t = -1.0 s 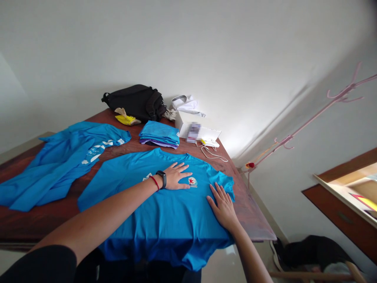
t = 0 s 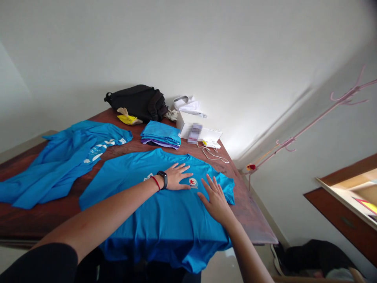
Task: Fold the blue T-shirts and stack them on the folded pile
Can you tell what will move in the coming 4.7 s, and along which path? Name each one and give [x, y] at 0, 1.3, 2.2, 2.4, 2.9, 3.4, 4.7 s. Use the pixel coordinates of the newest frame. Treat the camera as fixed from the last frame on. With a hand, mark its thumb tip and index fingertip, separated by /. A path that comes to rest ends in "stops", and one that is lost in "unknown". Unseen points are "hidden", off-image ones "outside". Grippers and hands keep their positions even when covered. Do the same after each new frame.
right hand: [198, 193]/[200, 179] [192, 180]/[195, 170] [191, 156]/[191, 154] [189, 156]/[189, 153] [192, 154]/[190, 155] [190, 154]/[192, 153] [188, 157]/[188, 158]

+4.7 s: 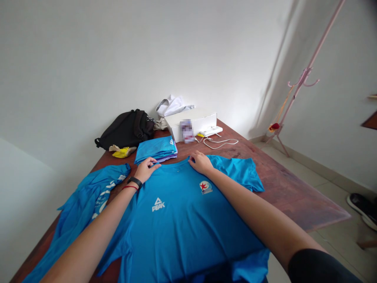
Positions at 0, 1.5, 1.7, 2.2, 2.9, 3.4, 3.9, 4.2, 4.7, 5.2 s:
blue T-shirt with chest logos: [184, 219] [184, 219] [184, 217] [189, 223] [189, 224] [189, 225] [189, 224] [190, 224] [189, 224] [190, 218]
left hand: [160, 165]/[156, 164] [123, 222]/[122, 203] [113, 261]/[106, 237] [96, 251]/[108, 242] [97, 249]/[96, 239] [95, 249]/[92, 250] [86, 245]/[76, 248] [102, 236]/[96, 224] [98, 233]/[102, 223] unknown

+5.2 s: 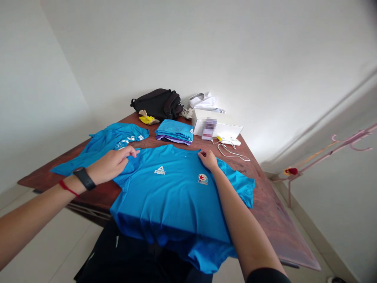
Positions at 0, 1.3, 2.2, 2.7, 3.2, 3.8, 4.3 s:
blue T-shirt with chest logos: [176, 195] [176, 194] [176, 194] [176, 192] [170, 190] stops
right hand: [199, 154]/[199, 155] [199, 153]/[198, 155] [199, 154]/[198, 155] [200, 153]/[200, 154] [165, 157]/[167, 158] [160, 154]/[165, 156] [157, 157]/[165, 150]

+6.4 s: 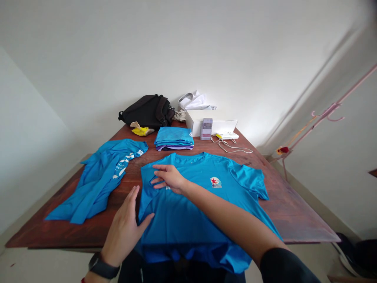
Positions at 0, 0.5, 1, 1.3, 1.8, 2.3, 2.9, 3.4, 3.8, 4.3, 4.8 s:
blue T-shirt with chest logos: [190, 204] [189, 205] [189, 206] [188, 209] [187, 211] [189, 210] [189, 211] [190, 213] [192, 212] stops
left hand: [150, 210]/[139, 187] [133, 208]/[132, 191] [145, 206]/[131, 190] [136, 204]/[128, 188] [132, 208]/[137, 193] [134, 219]/[152, 207] [136, 220]/[134, 204] [146, 242]/[132, 262] [135, 251]/[131, 269] [133, 261]/[132, 263] [129, 261]/[134, 261]
right hand: [154, 173]/[151, 167] [142, 173]/[140, 166] [149, 174]/[146, 170] [144, 173]/[140, 170] [148, 173]/[145, 170] [161, 184]/[162, 180] [163, 187]/[164, 183] [164, 185]/[164, 182] [168, 184]/[165, 183] stops

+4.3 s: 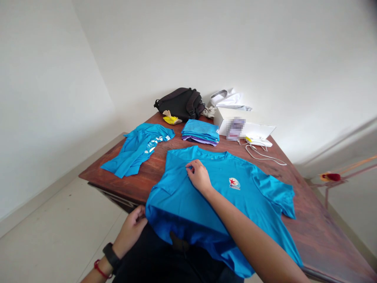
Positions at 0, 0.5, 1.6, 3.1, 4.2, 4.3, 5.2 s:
left hand: [152, 217]/[150, 218] [146, 217]/[149, 220] [153, 192]/[163, 191] [175, 151]/[176, 149] [157, 191]/[161, 178] [157, 188]/[161, 179] [156, 185]/[161, 172]
right hand: [189, 169]/[186, 168] [190, 169]/[187, 167] [191, 168]/[187, 166] [167, 200]/[165, 187] [167, 200]/[161, 188] [166, 201]/[161, 189] [167, 200]/[165, 189]

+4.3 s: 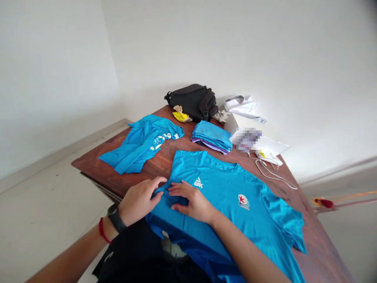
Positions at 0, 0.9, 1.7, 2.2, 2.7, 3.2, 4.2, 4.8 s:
left hand: [161, 192]/[166, 182] [160, 189]/[166, 174] [166, 187]/[166, 182] [171, 187]/[166, 184] [164, 188]/[166, 178] [158, 186]/[174, 168] [170, 173]/[178, 160] [181, 158]/[183, 153]
right hand: [172, 211]/[167, 195] [172, 210]/[171, 196] [172, 206]/[171, 186] [170, 203]/[174, 182] [178, 195]/[174, 190] [176, 198]/[172, 193] [176, 202]/[173, 198] [176, 204]/[171, 199]

